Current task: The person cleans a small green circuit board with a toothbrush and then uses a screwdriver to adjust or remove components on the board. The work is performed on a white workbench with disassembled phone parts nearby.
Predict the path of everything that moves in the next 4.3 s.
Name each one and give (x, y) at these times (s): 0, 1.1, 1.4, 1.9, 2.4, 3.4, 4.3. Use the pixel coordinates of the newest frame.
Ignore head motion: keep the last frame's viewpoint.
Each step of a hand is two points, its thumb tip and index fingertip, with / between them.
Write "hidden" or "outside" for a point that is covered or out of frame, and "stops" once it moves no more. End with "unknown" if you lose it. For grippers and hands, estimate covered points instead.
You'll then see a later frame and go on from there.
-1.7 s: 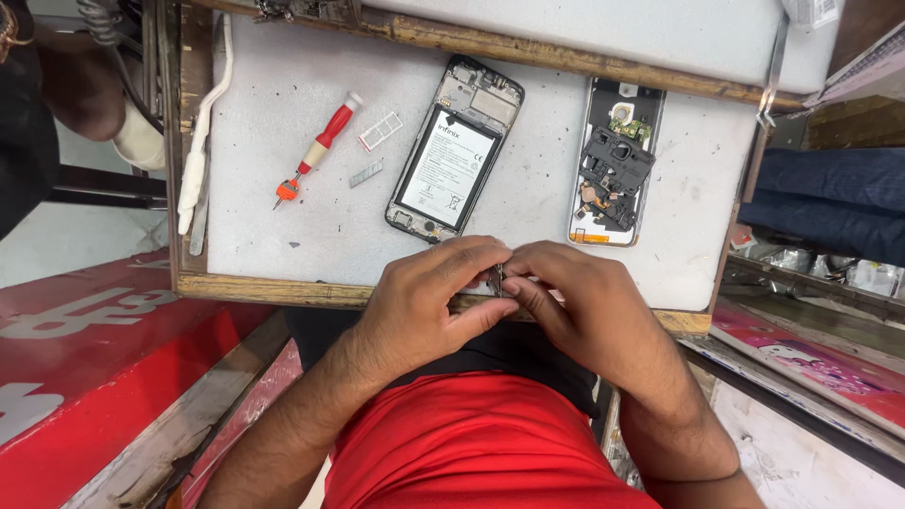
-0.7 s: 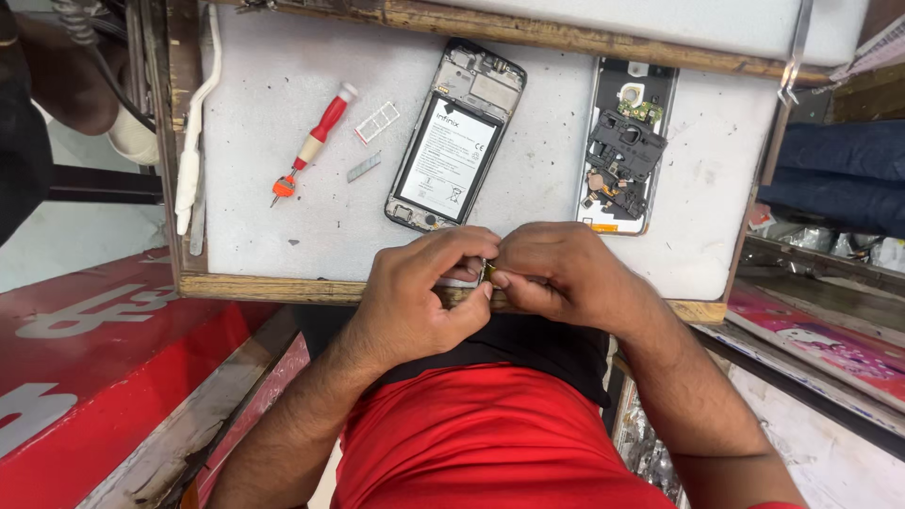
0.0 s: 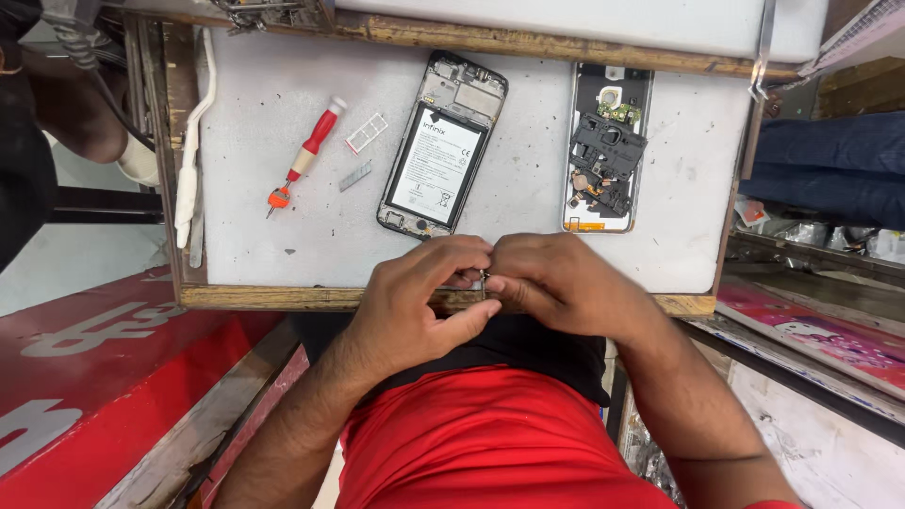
small green circuit board: (484, 281) (493, 275) (498, 289) (502, 298) (495, 289) (508, 283) (503, 259)
left hand: (494, 309)/(484, 257) (492, 306)/(509, 239) (496, 311)/(518, 243) (497, 328)/(524, 254) (494, 323)/(493, 246) (496, 281)/(501, 251) (511, 281)/(504, 260)
right hand: (491, 289)/(501, 285) (502, 324)/(500, 312) (512, 335)/(510, 323) (513, 340)/(516, 330) (579, 281)/(553, 277) (535, 308)/(538, 305) (524, 274)/(525, 266)

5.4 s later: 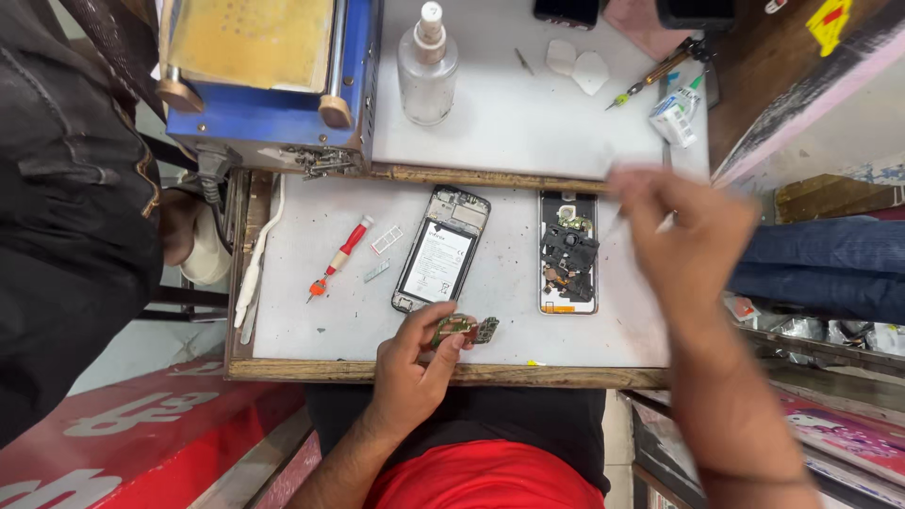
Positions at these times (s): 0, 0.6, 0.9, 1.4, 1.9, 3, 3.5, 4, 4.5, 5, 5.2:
small green circuit board: (465, 329) (459, 331) (492, 363) (517, 346) (522, 331) (510, 335) (504, 340) (510, 330) (504, 332) (514, 339) (519, 329)
white toothbrush: (260, 252) (260, 252) (260, 252) (260, 252) (260, 252) hidden hidden hidden (467, 412) (462, 354) (459, 349)
left hand: (458, 337)/(453, 305) (440, 345)/(434, 315) (482, 393)/(471, 345) (511, 369)/(498, 324) (331, 282)/(326, 270) unknown
right hand: (637, 177)/(628, 181) (537, 294)/(529, 246) (526, 373)/(515, 321) (533, 356)/(514, 293) (522, 321)/(509, 291) (510, 331)/(487, 289) (503, 337)/(479, 300) (509, 332)/(488, 297) (503, 330)/(481, 303) (517, 331)/(493, 306) (519, 329)/(497, 300)

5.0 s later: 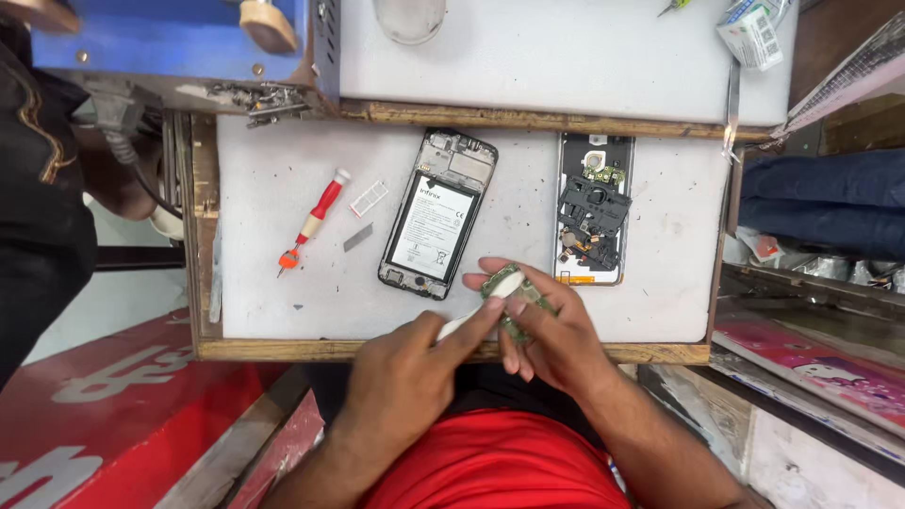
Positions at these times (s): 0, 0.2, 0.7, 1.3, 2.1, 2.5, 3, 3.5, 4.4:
small green circuit board: (515, 300) (521, 289) (516, 297) (526, 286) (526, 291) (521, 293) (520, 282) (525, 273) (460, 277)
white toothbrush: (452, 325) (449, 321) (455, 315) (452, 329) (448, 324) (436, 321) (435, 332) (456, 319) (389, 276)
left hand: (449, 346)/(498, 296) (449, 344)/(500, 291) (449, 342)/(496, 289) (452, 348)/(501, 296) (451, 339)/(500, 293) (439, 336)/(485, 288) (440, 331)/(489, 288) (452, 330)/(500, 283) (433, 269)/(432, 245)
right hand: (518, 292)/(491, 259) (521, 291)/(496, 253) (517, 292)/(491, 260) (526, 287)/(503, 248) (522, 290)/(498, 254) (515, 290)/(493, 254) (512, 279)/(489, 245) (520, 274)/(498, 238) (564, 209)/(560, 148)

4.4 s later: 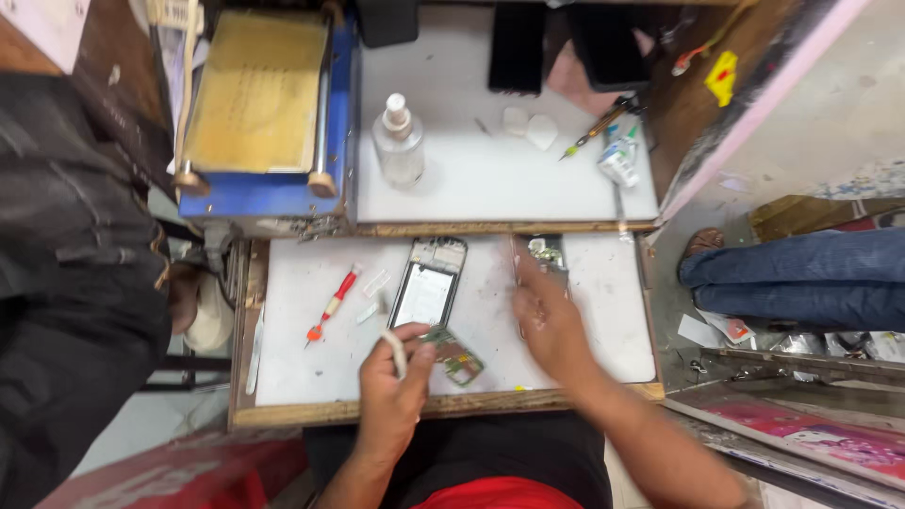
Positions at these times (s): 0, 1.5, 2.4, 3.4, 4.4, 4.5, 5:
small green circuit board: (452, 356) (486, 344) (498, 344) (504, 347) (509, 346) (502, 346) (502, 348)
white toothbrush: (397, 353) (433, 342) (443, 359) (462, 386) (451, 364) (471, 381) (467, 378)
left hand: (431, 351)/(429, 334) (449, 353)/(433, 315) (450, 400)/(471, 356) (457, 408)/(483, 353) (463, 402)/(485, 345) (464, 399)/(488, 346) (459, 395)/(483, 339)
right hand: (519, 292)/(511, 253) (480, 350)/(459, 314) (498, 337)/(471, 315) (508, 349)/(479, 319) stops

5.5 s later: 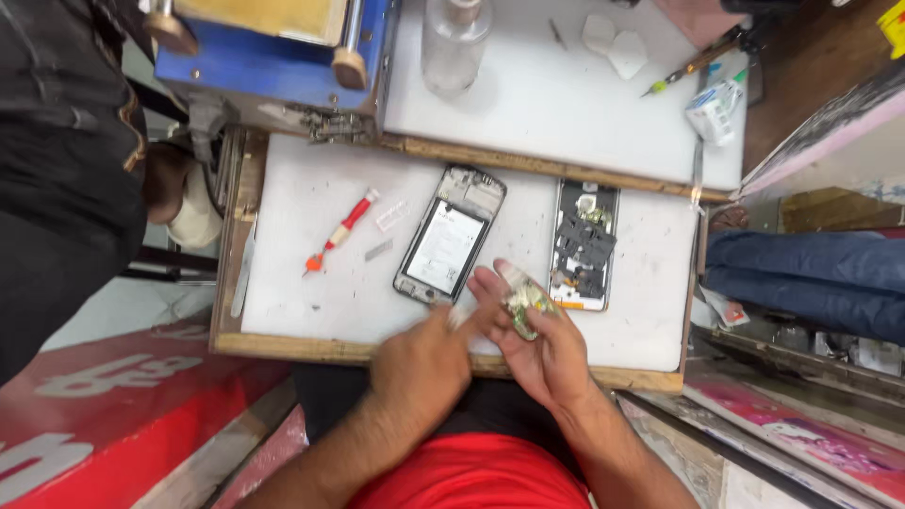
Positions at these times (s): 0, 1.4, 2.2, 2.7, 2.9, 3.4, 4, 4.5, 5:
small green circuit board: (525, 304) (519, 309) (522, 303) (502, 319) (503, 327) (513, 350) (518, 360) (513, 354) (507, 344)
white toothbrush: (460, 317) (469, 310) (359, 281) (286, 261) stops
left hand: (461, 349)/(501, 298) (473, 354)/(510, 310) (407, 330)/(411, 313) (383, 311)/(383, 273) (468, 347)/(474, 306) (502, 397)/(484, 305) (511, 411)/(490, 318) (506, 404)/(487, 312) (477, 352)/(497, 346)
right hand: (531, 300)/(497, 267) (544, 304)/(499, 273) (518, 315)/(511, 267) (508, 322)/(495, 311) (515, 332)/(495, 330) (552, 339)/(522, 373) (555, 351)/(525, 381) (542, 344)/(533, 311) (536, 340)/(517, 327)

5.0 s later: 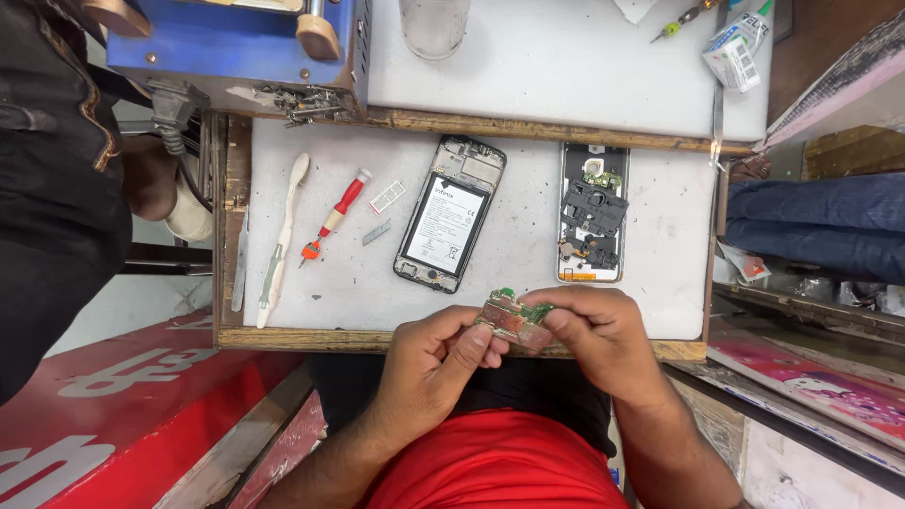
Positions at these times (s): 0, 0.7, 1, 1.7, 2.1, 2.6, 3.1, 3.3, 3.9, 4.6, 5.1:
small green circuit board: (516, 321) (522, 328) (522, 333) (517, 327) (516, 325) (519, 316) (500, 306) (505, 305) (524, 323) (533, 285) (544, 295)
small flat metal blade: (376, 232) (376, 232) (376, 232) (376, 232) (376, 232) (376, 232) (376, 232) (376, 232) (376, 232) (376, 232) (414, 300)
left hand: (484, 331)/(505, 323) (481, 339)/(504, 325) (494, 352)/(506, 332) (480, 331)/(500, 317) (475, 327)/(501, 316) (482, 336)/(491, 308) (494, 349)/(502, 327) (494, 347)/(489, 321) (492, 332)/(490, 316) (366, 245)/(353, 224) (432, 290)/(428, 285)
right hand: (547, 316)/(527, 303) (574, 305)/(529, 307) (553, 309)/(523, 310) (567, 306)/(529, 312) (566, 310)/(529, 312) (558, 307)/(528, 282) (539, 325)/(541, 261) (535, 328)/(542, 262) (531, 329)/(527, 315) (528, 294)/(533, 276) (537, 309)/(541, 293)

